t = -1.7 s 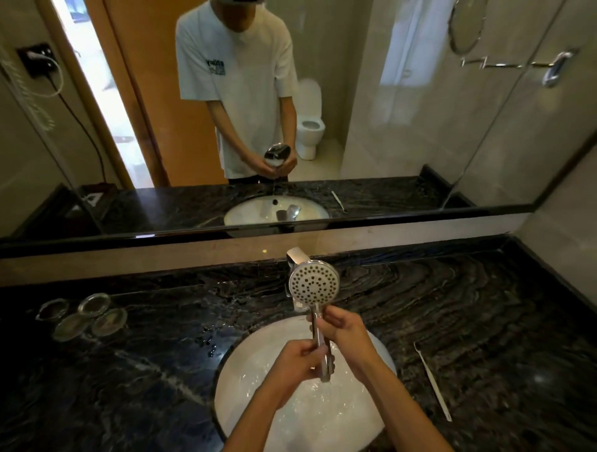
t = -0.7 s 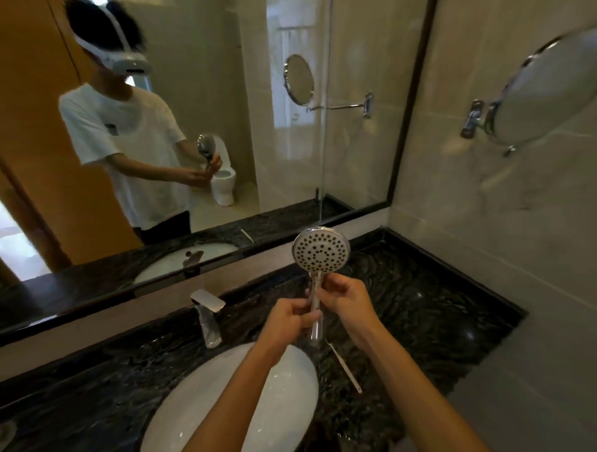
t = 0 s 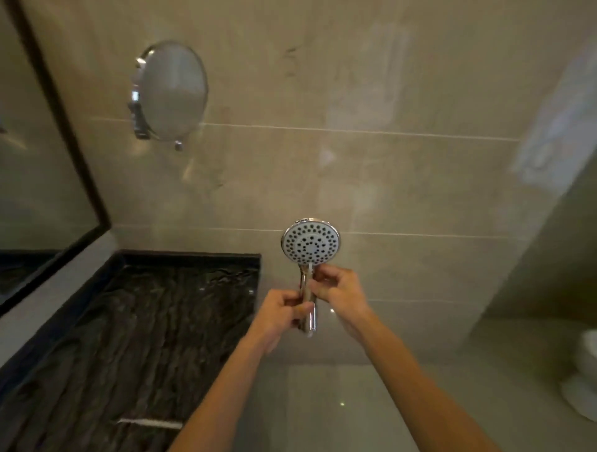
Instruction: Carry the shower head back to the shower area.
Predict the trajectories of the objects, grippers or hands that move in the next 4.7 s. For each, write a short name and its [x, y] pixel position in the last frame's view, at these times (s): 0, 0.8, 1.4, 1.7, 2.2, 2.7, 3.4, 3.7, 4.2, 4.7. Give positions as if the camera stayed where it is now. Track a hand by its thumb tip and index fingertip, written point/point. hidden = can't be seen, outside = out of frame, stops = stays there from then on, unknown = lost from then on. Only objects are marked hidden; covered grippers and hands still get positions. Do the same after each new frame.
chrome handheld shower head: [309, 264] outside outside outside outside outside outside hidden hidden hidden
left hand: [314, 309]/[316, 308] outside outside outside outside outside outside outside unknown
right hand: [311, 288]/[307, 278] outside outside outside outside outside outside unknown

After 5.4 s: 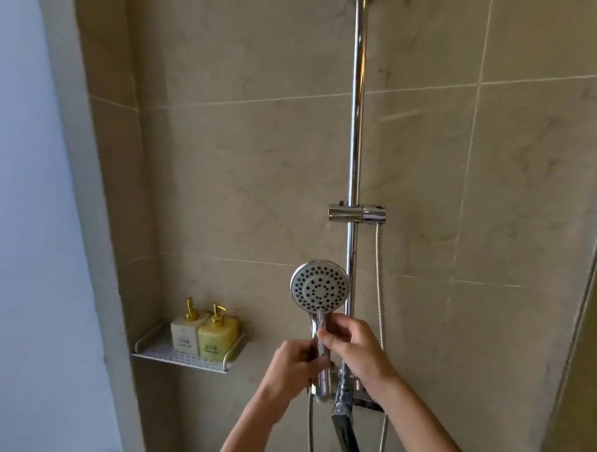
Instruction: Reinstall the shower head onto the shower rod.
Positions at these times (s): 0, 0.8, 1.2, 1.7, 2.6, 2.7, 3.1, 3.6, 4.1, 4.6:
chrome handheld shower head: [319, 312] [330, 280] [331, 279] [331, 279] [328, 267] [329, 267] [333, 265] [333, 255] stops
flexible metal shower hose: [382, 331] [380, 312] [381, 303] [379, 298] [382, 306] [383, 314] [377, 352] [345, 384] [334, 389] [337, 392]
left hand: [328, 362]/[320, 369] [332, 320]/[336, 319] [330, 315]/[332, 316] [329, 314]/[332, 315] [328, 301]/[330, 304] [327, 301]/[330, 303] [336, 299]/[332, 305] [338, 290]/[331, 297] [333, 292]/[331, 297] [336, 293]/[337, 297]
right hand: [317, 332]/[311, 324] [376, 243]/[372, 245] [380, 234]/[374, 238] [392, 222]/[387, 208] [398, 210]/[390, 212] [401, 219]/[392, 219] [374, 288]/[378, 287] [337, 327]/[334, 326] [331, 331]/[336, 329] [339, 332]/[336, 330]

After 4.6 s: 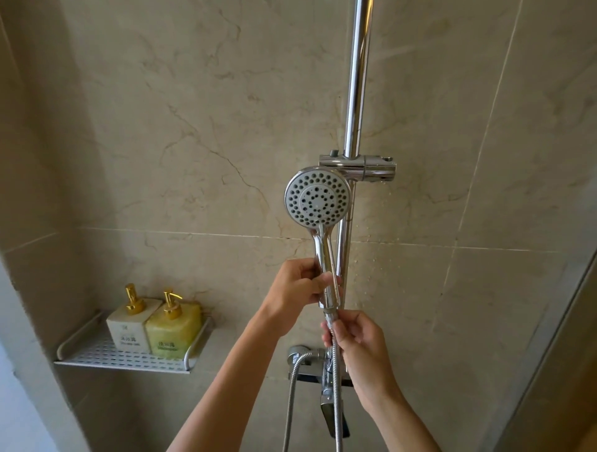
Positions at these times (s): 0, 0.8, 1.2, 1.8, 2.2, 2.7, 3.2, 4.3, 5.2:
chrome handheld shower head: [321, 227] [311, 231] [315, 231] [317, 230] [321, 230] [318, 226] [319, 232] [322, 235] [339, 232]
flexible metal shower hose: [337, 401] [335, 400] [333, 404] [333, 407] [338, 409] [339, 410] [336, 412] [326, 416] [334, 419]
left hand: [329, 276]/[330, 281] [326, 277]/[329, 280] [328, 280]/[333, 282] [330, 282]/[337, 282] [331, 283]/[336, 283] [330, 278]/[337, 279] [333, 283]/[339, 284] [335, 285]/[341, 285] [347, 288]/[359, 287]
right hand: [332, 323]/[328, 320] [329, 322]/[334, 317] [336, 316]/[323, 325] [339, 314]/[332, 324] [341, 316]/[320, 320] [344, 317]/[328, 319] [336, 319]/[329, 322] [332, 325]/[333, 318] [349, 325]/[333, 337]

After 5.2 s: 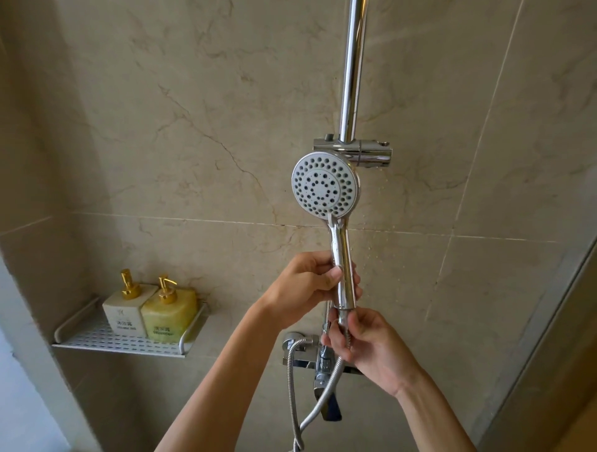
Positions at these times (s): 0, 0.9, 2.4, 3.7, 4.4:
chrome handheld shower head: [333, 218] [372, 255] [468, 396] outside outside
flexible metal shower hose: [323, 401] [314, 412] outside outside outside
left hand: [340, 274]/[352, 274] [365, 306]/[378, 304] [317, 380]/[324, 398] [325, 373]/[328, 415] [326, 375]/[330, 419]
right hand: [340, 310]/[325, 322] [379, 264]/[352, 257] [471, 418]/[453, 407] outside outside

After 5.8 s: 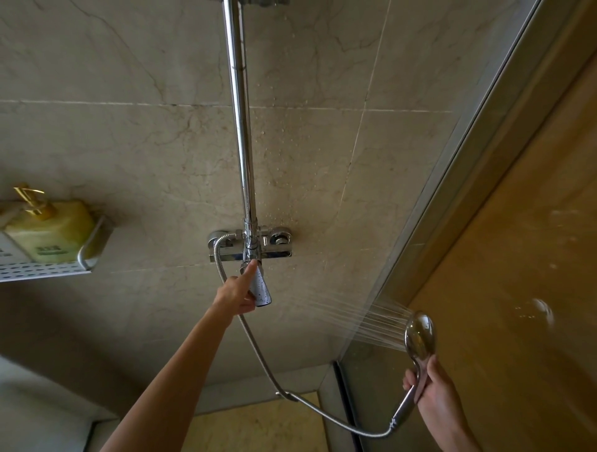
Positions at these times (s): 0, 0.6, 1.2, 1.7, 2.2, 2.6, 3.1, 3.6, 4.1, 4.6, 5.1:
chrome handheld shower head: [420, 359] [410, 351] [400, 337] [401, 339] [408, 336] [408, 333] [401, 325] [392, 312] [384, 295] [360, 245] [322, 208]
flexible metal shower hose: [308, 404] [305, 407] [302, 397] [300, 398] [303, 392] [303, 385] [306, 387] [302, 385] [302, 380] [295, 360] [266, 344]
chrome shower faucet lever: [259, 287] [261, 288] [259, 287] [259, 285] [261, 281] [263, 278] [269, 274] [256, 275] [251, 280] [228, 288] [228, 288]
left hand: [256, 262]/[256, 295] [257, 264]/[256, 298] [261, 259]/[255, 292] [262, 265]/[261, 288] [262, 261]/[259, 283] [260, 263]/[257, 283] [261, 268]/[264, 287] [260, 262]/[263, 282] [266, 282]/[264, 299] [310, 300]/[318, 297] [314, 272]/[317, 270]
right hand: [434, 352]/[416, 352] [423, 345]/[408, 346] [410, 331]/[399, 335] [413, 332]/[400, 336] [420, 329]/[404, 330] [421, 325]/[405, 327] [413, 318]/[400, 324] [399, 306]/[391, 318] [376, 300]/[373, 298] [353, 251]/[349, 248] [310, 210]/[299, 207]

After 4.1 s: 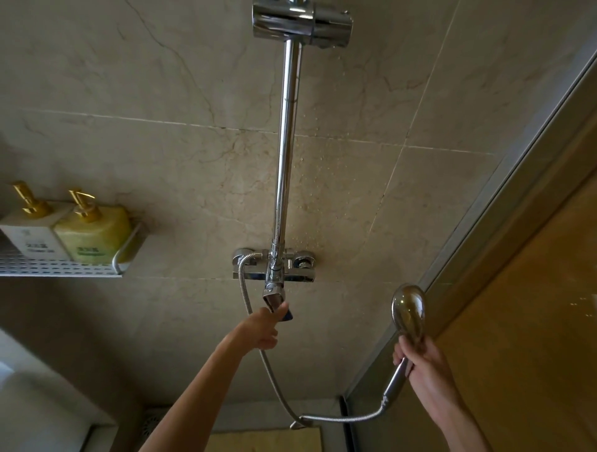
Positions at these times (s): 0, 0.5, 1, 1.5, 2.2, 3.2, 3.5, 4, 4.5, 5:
chrome handheld shower head: [410, 337] [390, 282] [354, 240] [328, 206] [355, 158] outside outside outside outside outside
flexible metal shower hose: [315, 419] [312, 398] [284, 376] [273, 354] [297, 302] [343, 205] [332, 183] [318, 163] stops
chrome shower faucet lever: [281, 308] [268, 320] [268, 320] [268, 320] [268, 320] hidden hidden hidden hidden hidden
left hand: [286, 307]/[281, 325] [331, 333]/[339, 330] [339, 305]/[342, 302] [325, 269]/[320, 274] [337, 231]/[339, 239] [337, 222]/[343, 216] [333, 201]/[340, 193] [314, 186]/[322, 181] [311, 189]/[318, 184] [311, 192]/[319, 187]
right hand: [401, 342]/[397, 338] [382, 287]/[379, 284] [344, 241]/[332, 237] [320, 224]/[318, 230] [344, 170]/[336, 168] outside outside outside outside outside

